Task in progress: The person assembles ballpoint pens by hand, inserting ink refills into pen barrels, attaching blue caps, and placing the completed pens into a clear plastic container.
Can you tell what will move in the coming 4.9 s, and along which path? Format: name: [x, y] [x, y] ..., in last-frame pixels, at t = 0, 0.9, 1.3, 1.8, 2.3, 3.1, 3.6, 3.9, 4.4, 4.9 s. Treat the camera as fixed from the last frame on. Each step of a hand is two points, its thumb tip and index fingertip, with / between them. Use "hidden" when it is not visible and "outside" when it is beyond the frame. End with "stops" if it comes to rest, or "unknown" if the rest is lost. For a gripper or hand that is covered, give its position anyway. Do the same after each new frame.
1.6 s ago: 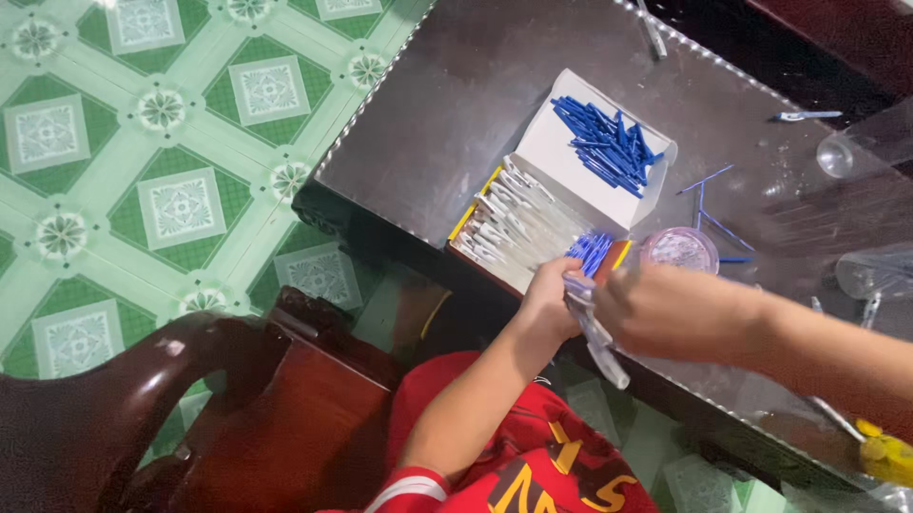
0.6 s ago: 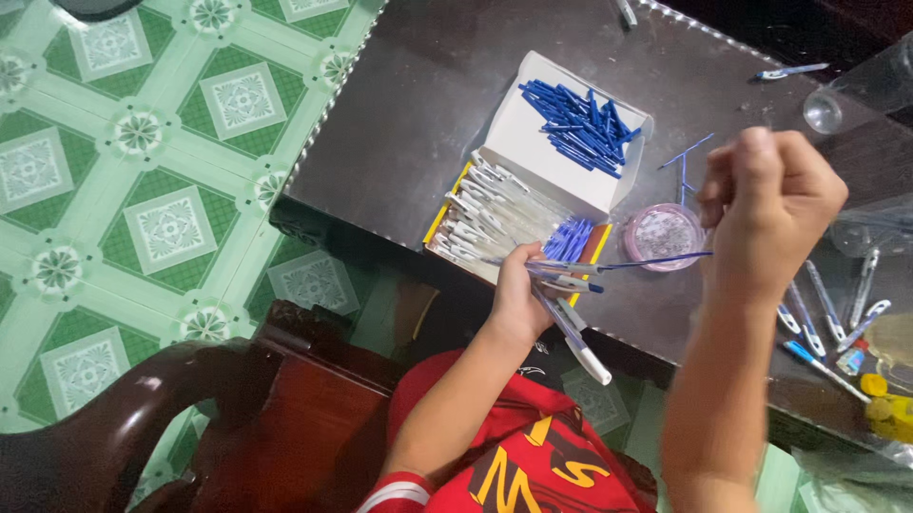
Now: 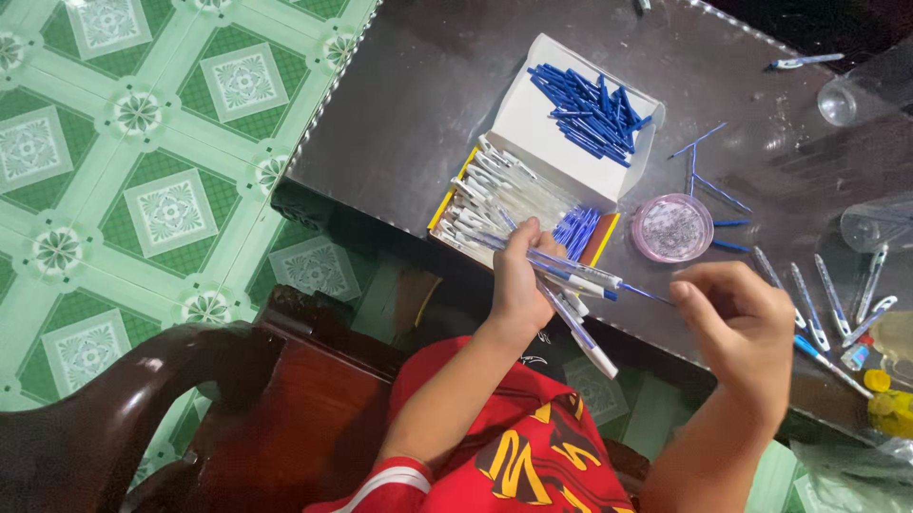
bunch of clear and white pen barrels: [559, 279] [541, 268] [534, 262] [525, 272] [523, 284] [536, 292] [546, 286] [559, 289] [571, 294] [558, 283]
single blue ink refill: [635, 291] [714, 315] [650, 326] [613, 333] [606, 360] [580, 338] hidden hidden hidden hidden
blue pen cap piece: [609, 295] [577, 260] hidden hidden hidden hidden hidden hidden hidden hidden
left hand: [535, 219]/[528, 253] [507, 216]/[504, 239] [509, 219]/[506, 240] [499, 213]/[497, 235] [495, 212]/[493, 238] [508, 219]/[505, 243] [516, 225]/[514, 245] [523, 233]/[523, 256] [561, 250]/[560, 273] [542, 241]/[553, 286]
right hand: [680, 286]/[682, 286] [748, 328]/[744, 313] [695, 339]/[668, 329] [632, 345]/[613, 323] [655, 409]/[622, 376] [575, 343]/[582, 298] [638, 304]/[624, 283] [581, 290]/[600, 291] [623, 292]/[630, 299] [652, 267]/[661, 313]

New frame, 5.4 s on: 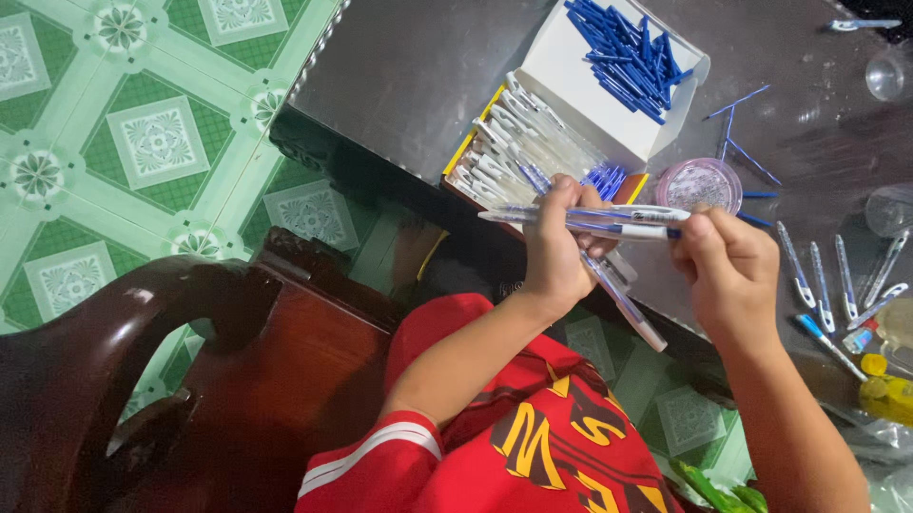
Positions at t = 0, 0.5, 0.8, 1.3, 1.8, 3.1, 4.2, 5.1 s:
bunch of clear and white pen barrels: [582, 228] [583, 227] [587, 236] [589, 243] [573, 232] [555, 240] [561, 222] [660, 187]
blue pen cap piece: [675, 232] [671, 233] [676, 244] [687, 268] [695, 243] hidden hidden hidden
left hand: [572, 180]/[572, 219] [564, 180]/[566, 219] [573, 182]/[574, 220] [584, 191]/[586, 231] [561, 179]/[547, 222] [527, 180]/[520, 197] [608, 218]/[585, 237] [689, 151]/[672, 184]
right hand: [694, 216]/[693, 269] [694, 224]/[687, 256] [693, 240]/[685, 265] [702, 252]/[723, 307] [722, 252]/[705, 274] [648, 251]/[615, 241] [584, 216]/[562, 229] [682, 207]/[658, 233]

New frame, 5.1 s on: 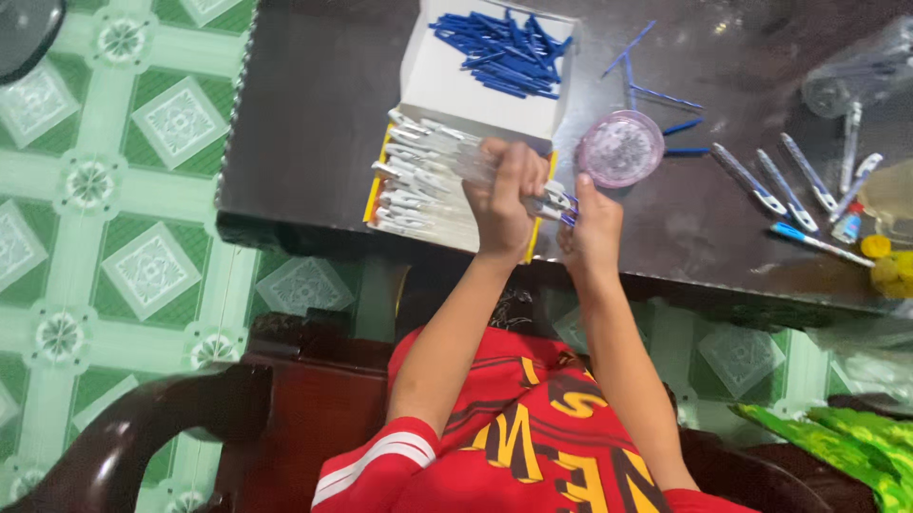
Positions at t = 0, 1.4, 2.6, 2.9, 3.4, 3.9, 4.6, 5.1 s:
bunch of clear and white pen barrels: [511, 178] [608, 98] [627, 109] [625, 119] [609, 121] [602, 124] [514, 149] [486, 200]
bunch of blue ink refills: [568, 217] [655, 156] [701, 114] [702, 108] [719, 121] [724, 155] [645, 184] [610, 201]
left hand: [519, 139]/[521, 171] [619, 61]/[620, 87] [658, 110]/[654, 98] [671, 122]/[656, 110] [644, 110]/[637, 116] [639, 111]/[630, 116] [537, 144]/[565, 108] [510, 221]/[566, 170]
right hand: [584, 173]/[572, 204] [694, 129]/[690, 157] [754, 64]/[764, 97] [757, 56]/[763, 98] [781, 71]/[783, 119] [788, 117]/[783, 160] [699, 145]/[697, 197] [667, 161]/[658, 206]

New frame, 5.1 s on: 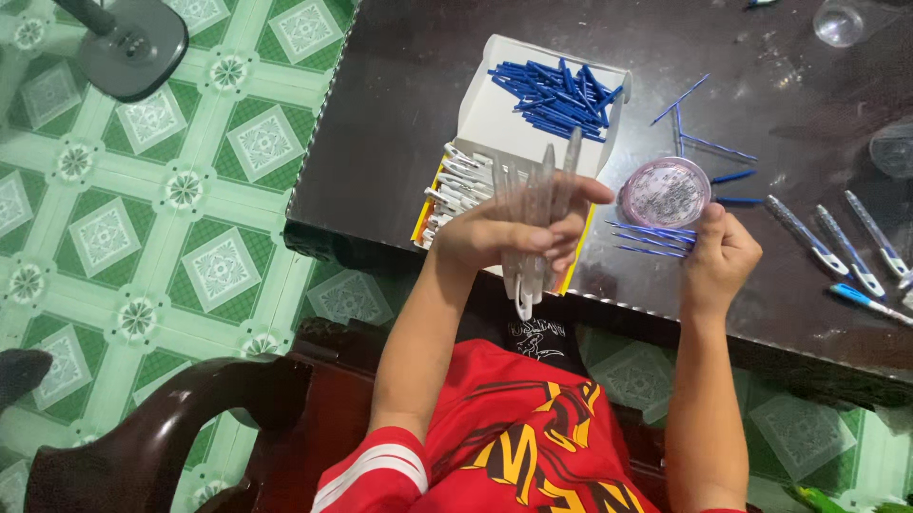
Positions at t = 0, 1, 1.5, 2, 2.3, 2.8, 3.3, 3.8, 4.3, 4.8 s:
bunch of clear and white pen barrels: [531, 221] [424, 202] [484, 214] hidden hidden hidden hidden hidden hidden hidden
bunch of blue ink refills: [656, 239] [616, 256] [636, 249] [568, 210] [546, 228] [548, 227] [556, 221] hidden hidden hidden
bunch of assembled white and blue pens: [849, 242] [849, 242] [849, 242] [849, 242] [849, 242] [849, 242] [849, 242] [849, 242] [885, 216] [848, 214]
left hand: [550, 241]/[608, 201] [411, 162]/[421, 184] [530, 238]/[524, 203] [523, 248]/[512, 208] [522, 248]/[521, 200] [525, 252]/[523, 192] [535, 248]/[529, 189] [557, 243]/[555, 182] [538, 263]/[526, 216] [546, 272]/[529, 230]
right hand: [717, 205]/[706, 249] [658, 217]/[639, 259] [681, 224]/[660, 255] [563, 195]/[585, 200] [536, 210]/[558, 206] [547, 213]/[559, 211] [553, 196]/[557, 198] [793, 245]/[885, 190] [856, 224]/[874, 217] [824, 211]/[843, 204]

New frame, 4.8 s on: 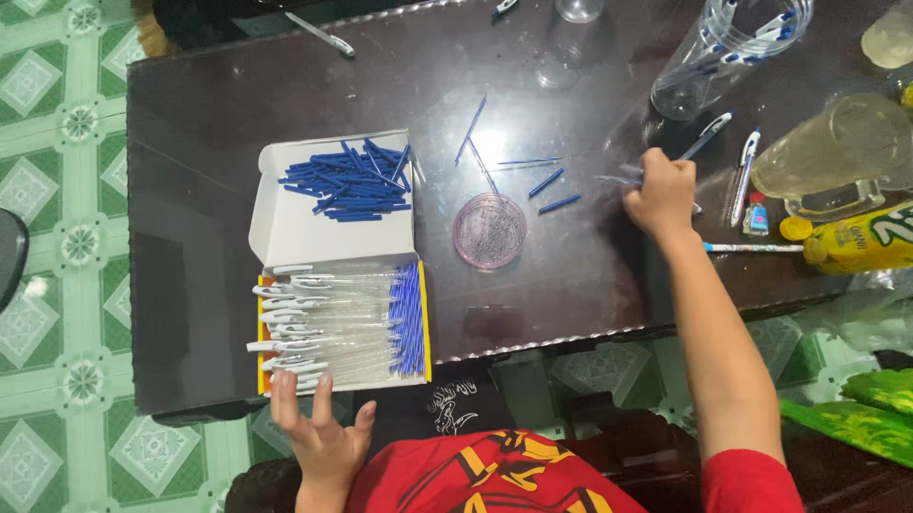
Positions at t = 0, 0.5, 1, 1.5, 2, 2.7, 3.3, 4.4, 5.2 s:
bunch of assembled white and blue pens: [656, 181] [685, 167] [657, 177] [702, 181] [611, 168] [471, 405] [605, 198] [272, 480] [421, 367]
clear plastic jar of pens: [732, 51] [732, 51] [732, 51] [732, 51] [732, 51] [732, 51] [727, 52] [239, 375] [98, 411]
left hand: [372, 403]/[327, 378] [369, 414]/[329, 393] [374, 415]/[333, 394] [382, 420]/[346, 403] [402, 425]/[364, 405] [372, 404]/[355, 346] [391, 400]/[398, 373] [276, 423]/[81, 440] [287, 468]/[278, 407]
right hand: [636, 185]/[647, 174] [694, 180]/[684, 159] [657, 183]/[651, 167] [706, 201]/[711, 175] [592, 190]/[600, 153] [470, 385]/[471, 375] [585, 180]/[596, 145] [248, 451]/[228, 449] [424, 339]/[412, 360]

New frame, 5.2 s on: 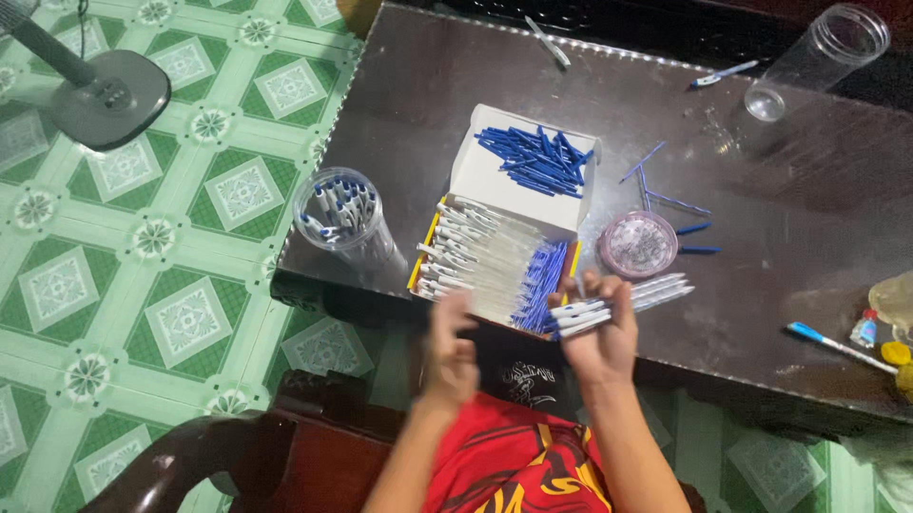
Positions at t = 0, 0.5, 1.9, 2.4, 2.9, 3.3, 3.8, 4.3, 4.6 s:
bunch of assembled white and blue pens: [616, 304] [535, 377] [559, 378] [562, 383] [594, 432] [631, 442] [588, 462] [607, 448] [653, 472]
left hand: [475, 336]/[458, 295] [489, 311]/[491, 334] [566, 376]/[560, 375] [532, 354]/[539, 340] [537, 431]/[510, 418] [576, 469]/[543, 443] [544, 490]/[519, 492] [567, 495]/[545, 478] [569, 475]/[541, 468]
right hand: [627, 283]/[605, 297] [550, 365]/[537, 315] [537, 379]/[543, 351] [537, 395]/[539, 400] [564, 451]/[573, 455] [608, 484]/[601, 493] [586, 499]/[556, 498] [604, 489]/[600, 480] [616, 487]/[594, 472]

